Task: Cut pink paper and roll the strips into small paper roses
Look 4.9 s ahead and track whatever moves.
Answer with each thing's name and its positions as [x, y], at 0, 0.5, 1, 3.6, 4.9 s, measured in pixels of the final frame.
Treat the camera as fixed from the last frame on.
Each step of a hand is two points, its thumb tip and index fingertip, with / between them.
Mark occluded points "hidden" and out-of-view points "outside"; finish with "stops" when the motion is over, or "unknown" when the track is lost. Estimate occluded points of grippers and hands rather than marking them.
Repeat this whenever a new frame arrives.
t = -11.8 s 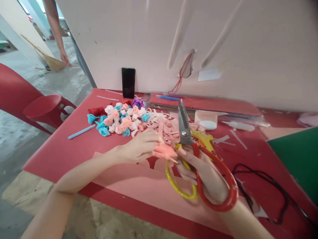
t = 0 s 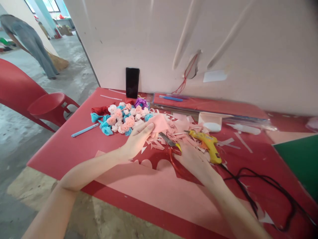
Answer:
small folded pink paper stack: [158, 124] [172, 151] [178, 162] [182, 176] [183, 177]
left hand: [153, 122]/[149, 138] [170, 151]/[160, 163] [176, 169]/[177, 160] [176, 171]/[178, 178] [175, 173]/[178, 176]
right hand: [175, 149]/[175, 146] [171, 163]/[174, 155] [184, 162]/[183, 165] [172, 179]/[185, 199] [176, 176]/[182, 195]

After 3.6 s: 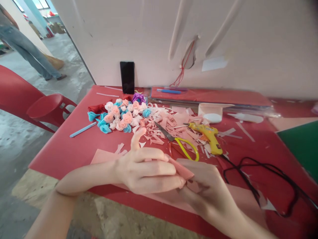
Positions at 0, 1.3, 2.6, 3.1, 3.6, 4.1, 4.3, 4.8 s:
small folded pink paper stack: [180, 170] [181, 171] [181, 173] [180, 172] [179, 172] [180, 171] [180, 176] [182, 178]
left hand: [173, 165]/[177, 172] [172, 167]/[175, 171] [169, 159]/[178, 169] [167, 163]/[181, 175] unknown
right hand: [170, 174]/[183, 193] [175, 170]/[180, 189] [181, 170]/[181, 185] [181, 171]/[177, 184] [178, 170]/[178, 184] [178, 169]/[180, 185] [179, 170]/[185, 191] [177, 173]/[185, 192]

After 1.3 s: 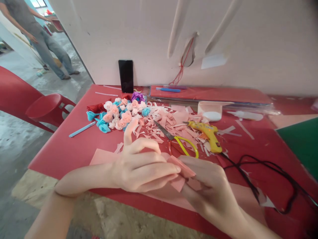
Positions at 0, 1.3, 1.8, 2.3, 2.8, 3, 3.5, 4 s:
small folded pink paper stack: [180, 170] [180, 172] [179, 171] [178, 171] [179, 170] [179, 175] [181, 177] [182, 174]
left hand: [170, 166]/[174, 169] [168, 158]/[177, 168] [166, 162]/[180, 174] unknown
right hand: [174, 169]/[179, 188] [180, 169]/[180, 184] [180, 170]/[176, 183] [177, 168]/[177, 183] [178, 168]/[179, 184] [178, 169]/[184, 189] [176, 172]/[185, 191] [176, 171]/[185, 193]

